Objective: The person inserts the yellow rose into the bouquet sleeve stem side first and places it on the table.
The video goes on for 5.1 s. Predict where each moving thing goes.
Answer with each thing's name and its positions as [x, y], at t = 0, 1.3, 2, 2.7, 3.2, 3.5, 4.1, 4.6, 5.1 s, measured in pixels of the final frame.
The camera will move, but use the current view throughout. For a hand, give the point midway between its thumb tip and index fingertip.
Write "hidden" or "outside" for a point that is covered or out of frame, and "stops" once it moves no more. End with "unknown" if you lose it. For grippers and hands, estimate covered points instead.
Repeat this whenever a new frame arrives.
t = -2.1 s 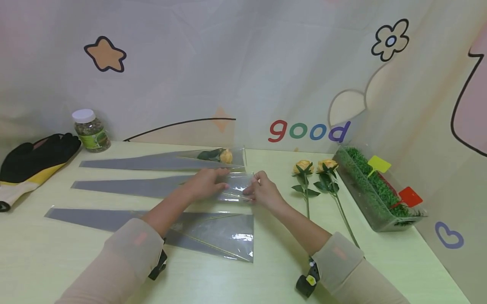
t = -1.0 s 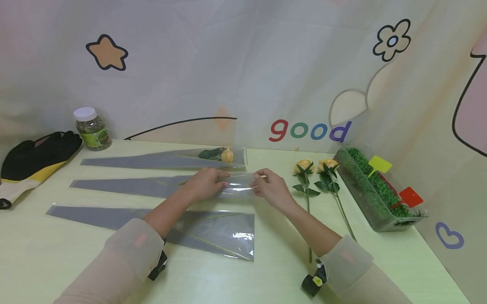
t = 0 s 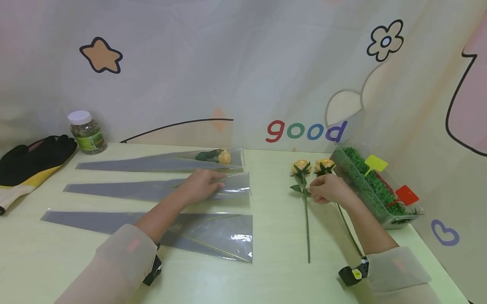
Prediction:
yellow rose with stem: [304, 192] [300, 192] [303, 179] [311, 173] [325, 168] [329, 167] [318, 165] [309, 165] [298, 165]
right hand: [306, 185] [298, 191] [301, 177] [313, 167] [325, 165] [328, 164] [316, 162] [308, 162] [300, 159]

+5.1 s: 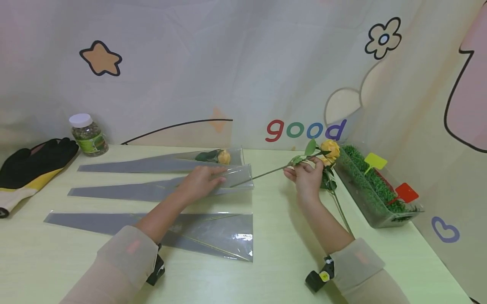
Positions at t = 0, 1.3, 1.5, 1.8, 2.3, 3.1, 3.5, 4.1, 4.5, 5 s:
yellow rose with stem: [297, 164] [272, 166] [270, 167] [264, 166] [253, 167] [248, 168] [246, 165] [244, 166] [243, 167] [240, 167]
right hand: [299, 158] [279, 161] [276, 161] [272, 162] [262, 162] [259, 164] [258, 162] [265, 158] [265, 157] [269, 154]

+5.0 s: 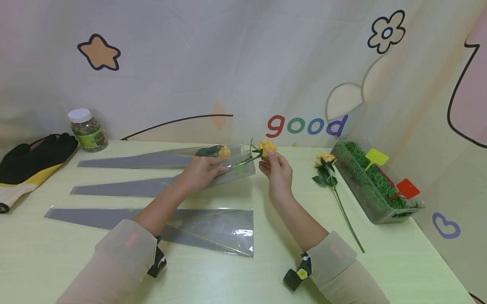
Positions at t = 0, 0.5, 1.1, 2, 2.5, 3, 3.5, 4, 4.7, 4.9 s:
yellow rose with stem: [240, 163] [237, 163] [233, 165] [228, 165] [226, 165] [225, 165] [223, 165] [220, 165] [214, 166] [212, 167]
right hand: [269, 151] [268, 150] [264, 154] [259, 156] [258, 156] [258, 157] [259, 154] [256, 156] [251, 160] [249, 161]

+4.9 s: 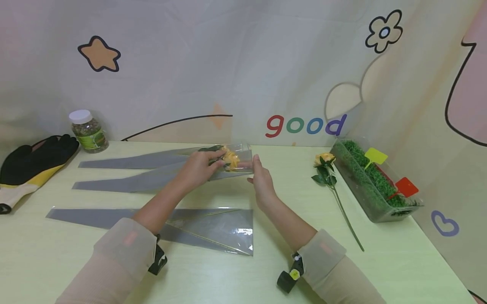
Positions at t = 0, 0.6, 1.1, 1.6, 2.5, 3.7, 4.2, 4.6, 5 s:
yellow rose with stem: [212, 167] [209, 171] [208, 176] [207, 178] [199, 178] stops
left hand: [231, 157] [228, 160] [229, 167] [229, 171] [168, 202] [180, 219] unknown
right hand: [248, 160] [243, 163] [245, 168] [249, 168] [247, 205] [251, 219] [250, 218] [252, 208] [253, 200]

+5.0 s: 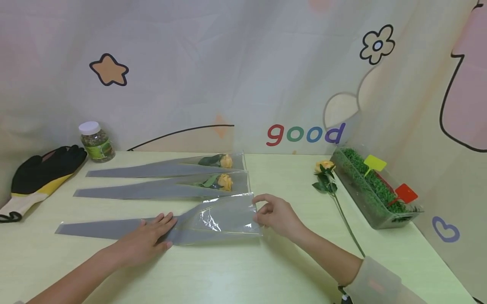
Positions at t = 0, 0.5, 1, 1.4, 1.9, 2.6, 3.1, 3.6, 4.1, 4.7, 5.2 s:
right hand: [255, 207] [257, 206] [255, 210] [260, 215] [260, 213] [259, 211] [260, 212] [259, 211] [259, 212] [279, 202] [329, 180]

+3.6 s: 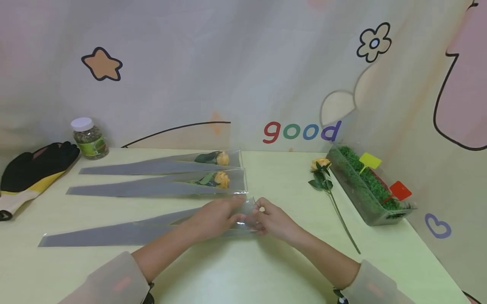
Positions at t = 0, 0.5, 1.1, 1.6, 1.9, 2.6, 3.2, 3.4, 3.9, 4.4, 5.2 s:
yellow rose with stem: [328, 188] [328, 188] [328, 188] [328, 188] [329, 186] [327, 184] [311, 173] [308, 170] [313, 157] [310, 161] [300, 167]
left hand: [249, 205] [249, 205] [249, 205] [250, 203] [251, 203] [250, 202] [247, 201] [248, 201] [250, 199] [249, 194] [248, 192]
right hand: [255, 209] [256, 210] [275, 199] [325, 177] [326, 181] [324, 181] [308, 166] [306, 162] [315, 151] [314, 154] [304, 162]

